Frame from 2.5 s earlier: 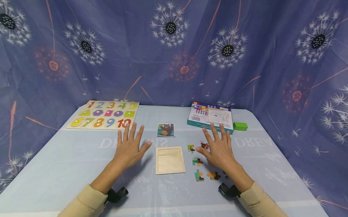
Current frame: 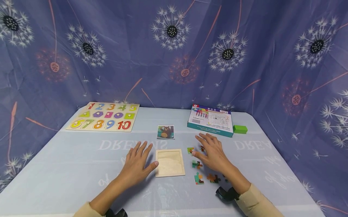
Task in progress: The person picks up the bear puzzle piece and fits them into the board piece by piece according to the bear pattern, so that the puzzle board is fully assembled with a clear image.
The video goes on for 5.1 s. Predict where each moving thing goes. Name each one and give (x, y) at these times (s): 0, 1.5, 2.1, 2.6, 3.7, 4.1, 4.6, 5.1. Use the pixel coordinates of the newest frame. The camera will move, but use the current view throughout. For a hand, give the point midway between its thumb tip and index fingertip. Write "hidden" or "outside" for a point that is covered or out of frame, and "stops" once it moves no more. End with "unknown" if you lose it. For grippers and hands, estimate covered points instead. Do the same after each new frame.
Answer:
green corner jigsaw piece: (190, 151) (190, 151) (191, 151) (191, 151) (191, 151) (191, 150) (190, 149) (183, 150)
left hand: (154, 155) (156, 165) (156, 166) (158, 165) (163, 163) stops
right hand: (195, 146) (193, 151) (193, 152) (193, 153) (194, 153) (194, 152) (193, 150) (185, 151)

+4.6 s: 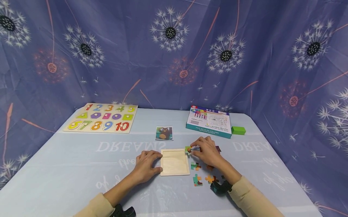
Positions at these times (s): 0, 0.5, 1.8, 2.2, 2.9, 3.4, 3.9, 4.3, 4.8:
green corner jigsaw piece: (188, 150) (181, 152) (168, 155) stops
right hand: (191, 151) (184, 153) (170, 156) (169, 157) (168, 157) (169, 156) (169, 155) (175, 151) (188, 147)

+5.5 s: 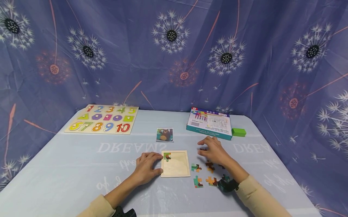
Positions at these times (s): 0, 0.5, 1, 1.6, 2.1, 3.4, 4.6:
brown bear-face jigsaw piece: (203, 151) (203, 151) (204, 151) (204, 151) (203, 151) (191, 152) (176, 156)
right hand: (199, 150) (203, 152) (205, 153) (206, 153) (206, 153) (192, 154) (178, 158)

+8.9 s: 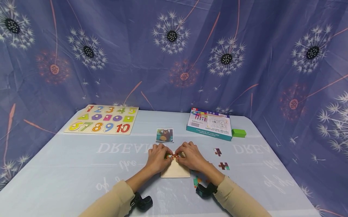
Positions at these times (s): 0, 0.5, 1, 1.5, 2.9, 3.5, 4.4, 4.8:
right hand: (175, 159) (176, 159) (176, 158) (182, 154) (220, 152) stops

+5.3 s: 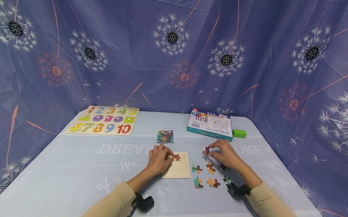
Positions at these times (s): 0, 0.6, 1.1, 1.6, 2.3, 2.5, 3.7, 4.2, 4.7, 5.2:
purple corner jigsaw piece: (206, 151) (193, 154) (186, 156) (184, 157) stops
left hand: (172, 158) (172, 158) (172, 158) (172, 158) (172, 158) (173, 158) (179, 159) (178, 157) (168, 161) (162, 168)
right hand: (210, 153) (196, 155) (189, 157) (186, 158) stops

